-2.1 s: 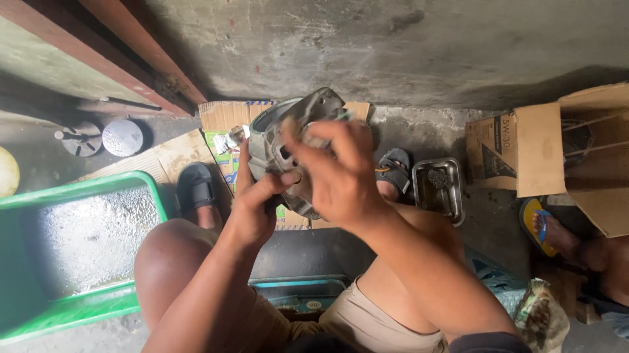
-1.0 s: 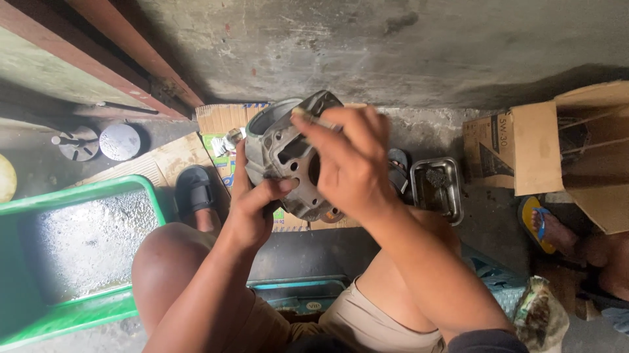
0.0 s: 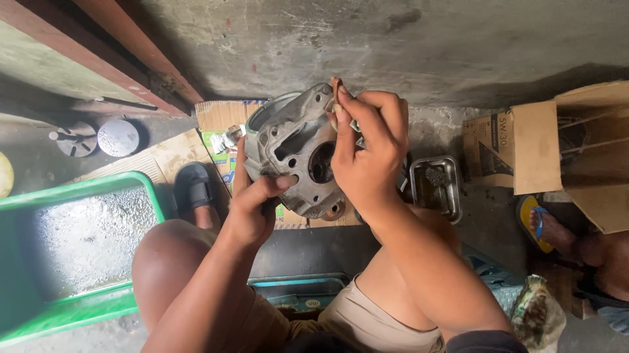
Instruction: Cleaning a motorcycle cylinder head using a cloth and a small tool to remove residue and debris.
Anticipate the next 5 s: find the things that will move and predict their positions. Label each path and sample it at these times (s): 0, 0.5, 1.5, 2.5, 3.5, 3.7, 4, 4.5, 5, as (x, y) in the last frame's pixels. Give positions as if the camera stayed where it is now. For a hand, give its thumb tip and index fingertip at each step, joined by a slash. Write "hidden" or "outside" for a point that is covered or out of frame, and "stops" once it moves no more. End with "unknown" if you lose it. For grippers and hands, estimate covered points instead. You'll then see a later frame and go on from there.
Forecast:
gray metal cylinder head: (299, 151) (295, 132) (286, 137) (286, 146) (282, 154) (284, 160) (287, 158) (281, 149) (285, 139)
small dirty cloth: (340, 106) (277, 135) (283, 146) (283, 152) (292, 142) (297, 133) (293, 117) (286, 142) (312, 141)
left hand: (282, 184)/(261, 133) (290, 176)/(274, 137) (301, 164)/(265, 129) (311, 168)/(269, 133) (312, 168)/(262, 135) (313, 166)/(268, 140) (307, 160)/(263, 138) (294, 157)/(255, 138) (280, 155)/(257, 130)
right hand: (346, 106)/(340, 97) (282, 155)/(274, 150) (288, 156)/(279, 163) (295, 148)/(281, 152) (290, 152)/(289, 157) (292, 139)/(286, 147) (305, 116)/(286, 125) (297, 147)/(292, 150) (318, 142)/(313, 147)

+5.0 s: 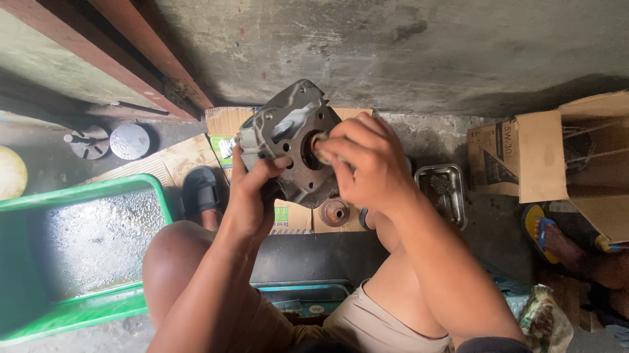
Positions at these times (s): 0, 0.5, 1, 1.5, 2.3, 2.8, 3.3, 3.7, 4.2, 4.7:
gray metal cylinder head: (293, 143) (305, 140) (321, 148) (340, 140) (319, 202) (277, 185) (308, 151) (312, 134) (281, 106) (246, 100)
small dirty cloth: (319, 145) (359, 112) (369, 105) (375, 91) (319, 152) (284, 121) (371, 103) (373, 78) (319, 140) (283, 134)
left hand: (288, 158)/(266, 135) (288, 166)/(287, 123) (255, 159)/(291, 129) (240, 145)/(301, 129) (286, 162)/(327, 147) (251, 148)/(279, 126) (243, 101)/(267, 84) (285, 132)/(272, 100) (251, 119)/(244, 92) (208, 115)/(226, 111)
right hand: (326, 146)/(320, 151) (360, 123)/(346, 96) (371, 109)/(359, 105) (384, 95)/(369, 97) (314, 156)/(316, 150) (302, 121)/(296, 109) (379, 106)/(367, 100) (385, 83)/(374, 76) (315, 134)/(309, 120) (286, 133)/(283, 126)

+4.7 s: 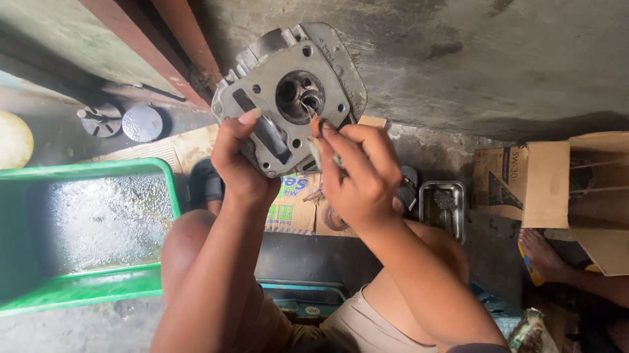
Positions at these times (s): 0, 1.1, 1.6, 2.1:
gray metal cylinder head: (287, 100) (295, 106) (289, 99) (272, 97)
small dirty cloth: (320, 137) (317, 161) (336, 132) (286, 148)
left hand: (249, 111)/(266, 109) (253, 127)/(271, 131) (250, 105)/(264, 109) (232, 121)/(246, 129)
right hand: (323, 137)/(322, 130) (318, 136)/(314, 152) (344, 116)/(342, 130) (296, 156)/(298, 149)

